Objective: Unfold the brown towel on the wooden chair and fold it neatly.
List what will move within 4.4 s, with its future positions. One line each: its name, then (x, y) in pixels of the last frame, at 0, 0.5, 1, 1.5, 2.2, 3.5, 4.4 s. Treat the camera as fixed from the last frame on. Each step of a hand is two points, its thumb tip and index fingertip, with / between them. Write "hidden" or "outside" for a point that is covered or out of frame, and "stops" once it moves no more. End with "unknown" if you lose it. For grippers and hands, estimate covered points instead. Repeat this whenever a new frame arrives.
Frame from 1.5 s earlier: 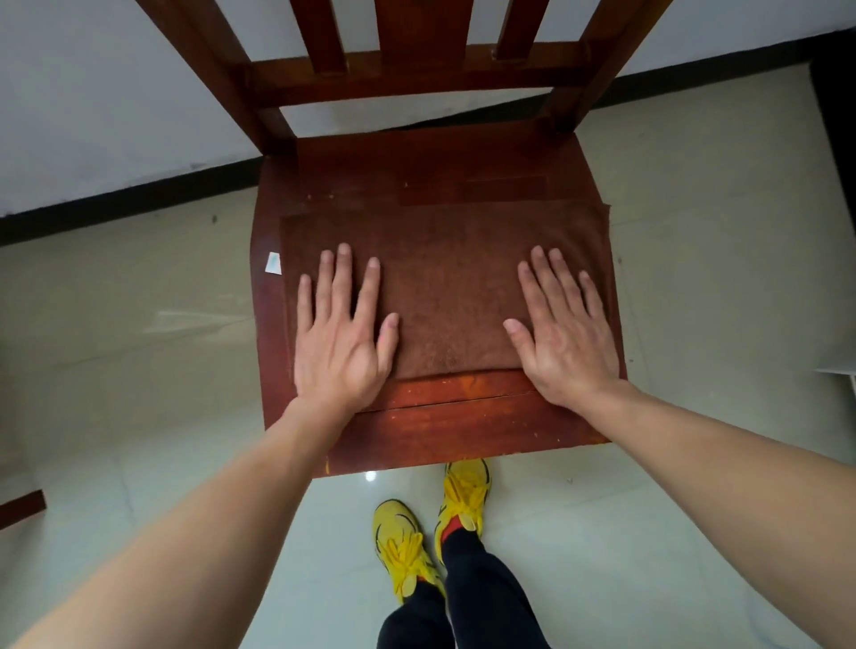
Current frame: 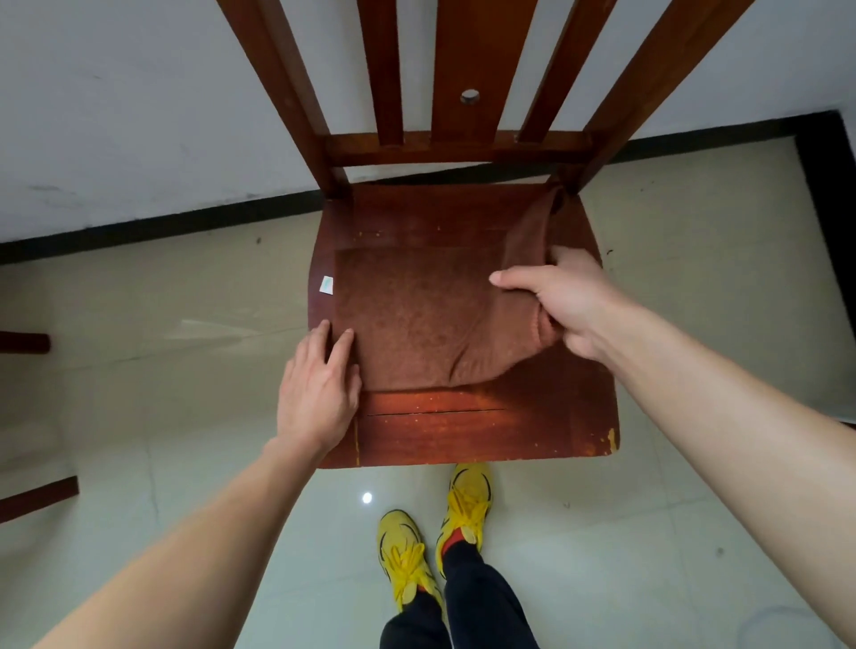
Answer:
brown towel: (441, 310) (400, 311) (404, 317) (406, 318) (441, 324) (384, 350) (386, 351)
left hand: (349, 372)/(342, 338) (299, 390)/(294, 368) (373, 323)/(375, 284) (384, 325)/(364, 282) (416, 353)/(394, 308) (321, 377)/(320, 358) (360, 292)/(356, 289)
right hand: (489, 280)/(501, 263) (352, 321)/(366, 298) (431, 294)/(432, 254) (444, 295)/(467, 304) (456, 276)/(471, 232) (381, 356)/(395, 325) (362, 391)/(405, 395)

